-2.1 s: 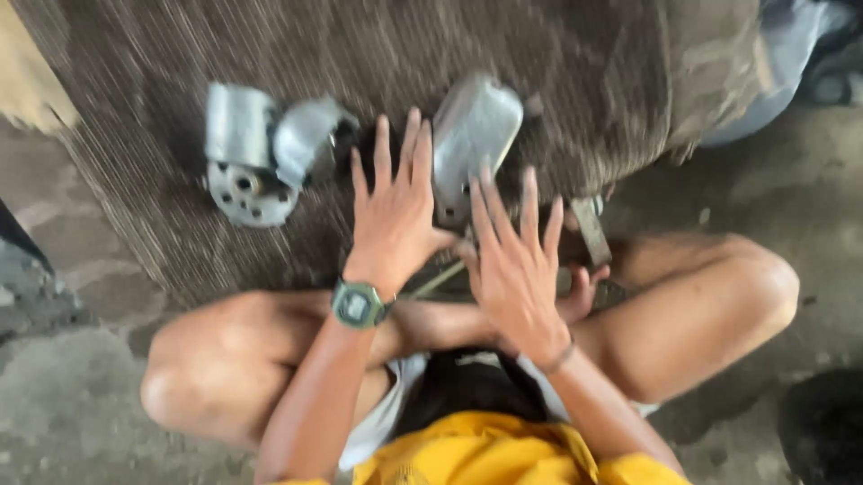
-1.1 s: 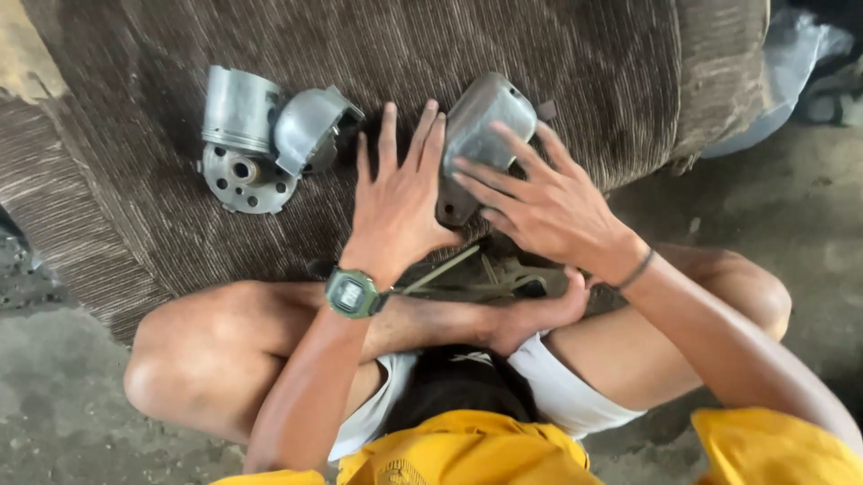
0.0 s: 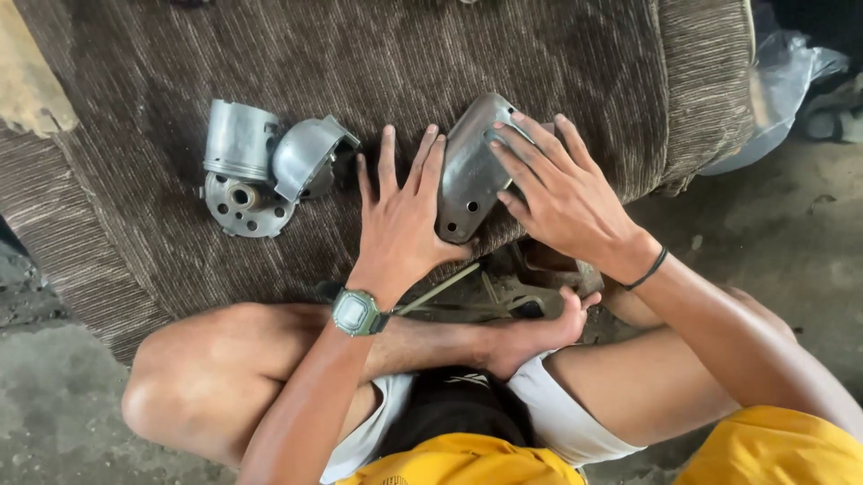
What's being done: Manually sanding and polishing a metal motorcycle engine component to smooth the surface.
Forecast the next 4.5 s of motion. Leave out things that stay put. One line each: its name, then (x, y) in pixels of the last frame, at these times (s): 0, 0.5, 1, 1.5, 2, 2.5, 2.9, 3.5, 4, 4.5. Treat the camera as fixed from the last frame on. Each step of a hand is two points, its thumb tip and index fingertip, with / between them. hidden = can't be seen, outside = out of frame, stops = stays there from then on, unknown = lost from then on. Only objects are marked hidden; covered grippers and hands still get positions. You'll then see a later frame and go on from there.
left hand: (465, 256)/(437, 137) (468, 252)/(441, 134) (469, 251)/(440, 137) (477, 249)/(437, 141) (482, 245)/(426, 141) stops
right hand: (503, 196)/(496, 140) (497, 189)/(492, 130) (485, 212)/(461, 176) (496, 143)/(501, 111) (491, 141)/(529, 42) (459, 168)/(481, 62) (476, 124)/(514, 23) (485, 126)/(540, 8) (446, 175)/(494, 53) (442, 192)/(500, 72)

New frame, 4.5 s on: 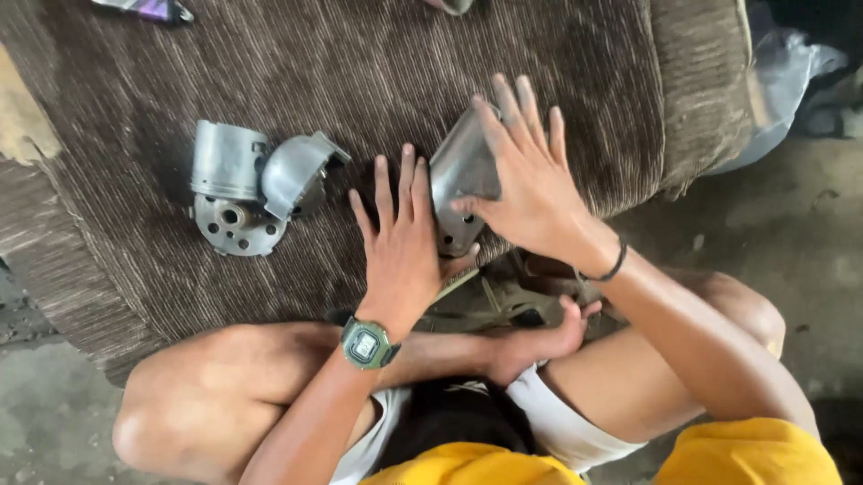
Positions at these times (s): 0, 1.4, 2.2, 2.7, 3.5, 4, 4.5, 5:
left hand: (477, 257)/(420, 167) (469, 264)/(418, 167) (474, 259)/(424, 163) (472, 263)/(424, 165) (472, 258)/(425, 157) stops
right hand: (439, 212)/(494, 91) (492, 175)/(503, 165) (509, 208)/(502, 172) (513, 217)/(511, 167) (510, 229)/(513, 167) (518, 205)/(516, 142) (525, 210)/(525, 143) (519, 207)/(515, 146)

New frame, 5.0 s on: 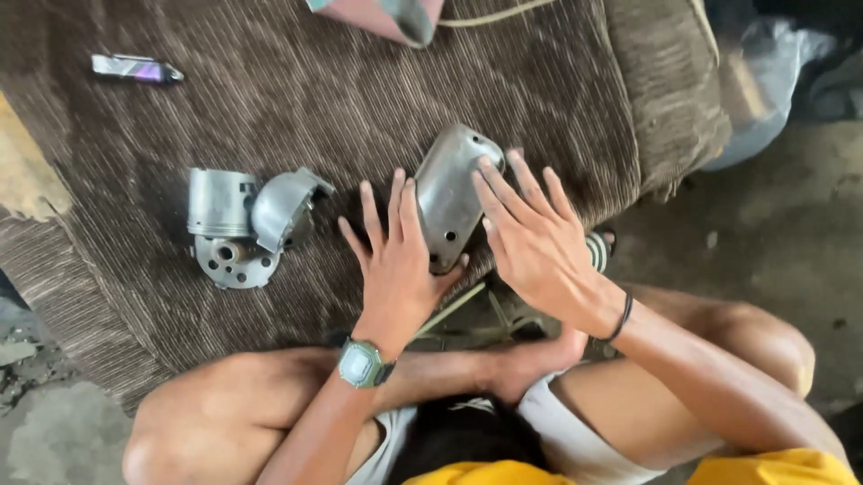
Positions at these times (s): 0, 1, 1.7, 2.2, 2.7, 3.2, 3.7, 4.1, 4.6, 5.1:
right hand: (493, 228)/(480, 173) (487, 213)/(473, 159) (495, 199)/(467, 152) (504, 204)/(475, 159) (492, 209)/(465, 164) (474, 200)/(454, 156) (470, 198)/(453, 151) (478, 214)/(467, 161) (459, 197)/(446, 143) (460, 220)/(452, 167)

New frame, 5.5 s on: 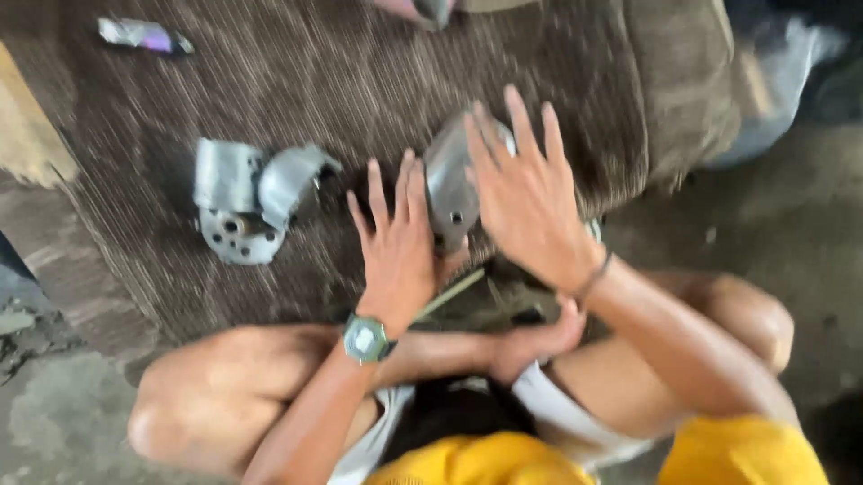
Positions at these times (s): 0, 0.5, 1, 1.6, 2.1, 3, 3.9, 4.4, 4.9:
small gray sandpaper piece: hidden hidden hidden (469, 170) (473, 189) hidden hidden hidden hidden
right hand: (470, 172)/(472, 116) (473, 208)/(455, 160) (449, 255)/(428, 215) (497, 191)/(495, 141) (471, 260)/(451, 202) (486, 241)/(459, 188) (477, 202)/(462, 142) (458, 227)/(451, 189) (454, 245)/(435, 198)

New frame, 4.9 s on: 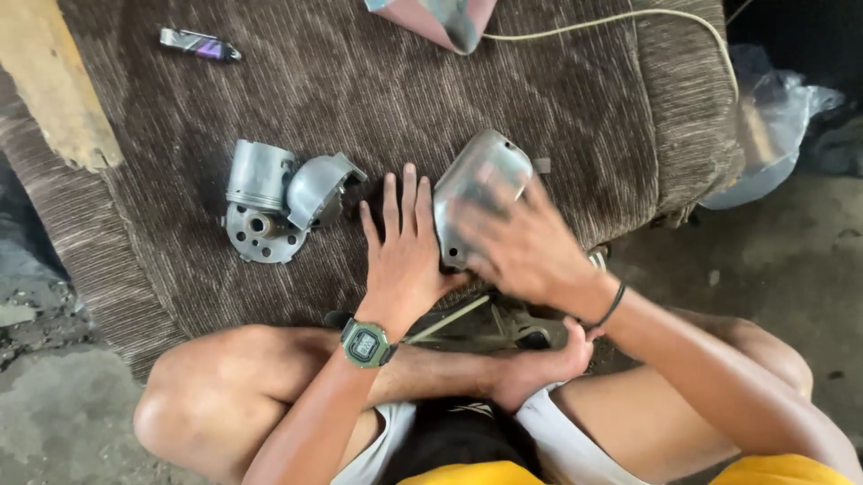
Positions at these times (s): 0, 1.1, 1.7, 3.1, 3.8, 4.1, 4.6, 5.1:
left hand: (468, 276)/(423, 181) (470, 277)/(425, 181) (472, 274)/(423, 183) (475, 257)/(437, 176) (486, 256)/(444, 180) (480, 264)/(445, 175) (478, 263)/(428, 184) (478, 262)/(429, 186)
right hand: (464, 259)/(449, 214) (515, 235)/(495, 193) (502, 248)/(477, 214) (515, 244)/(503, 195) (515, 239)/(514, 175) (509, 250)/(500, 192) (508, 228)/(506, 171) (499, 203)/(491, 153)

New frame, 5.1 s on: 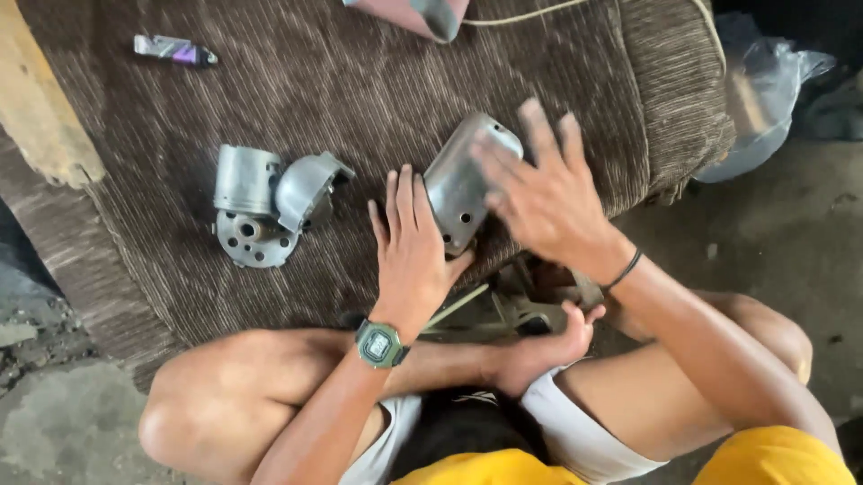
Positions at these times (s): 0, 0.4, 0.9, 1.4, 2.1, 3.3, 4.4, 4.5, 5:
right hand: (488, 194)/(478, 144) (469, 238)/(457, 213) (482, 193)/(469, 154) (481, 181)/(464, 138) (456, 227)/(449, 201) (473, 196)/(459, 168) (474, 184)/(461, 150) (474, 184)/(461, 147) (483, 184)/(478, 157)

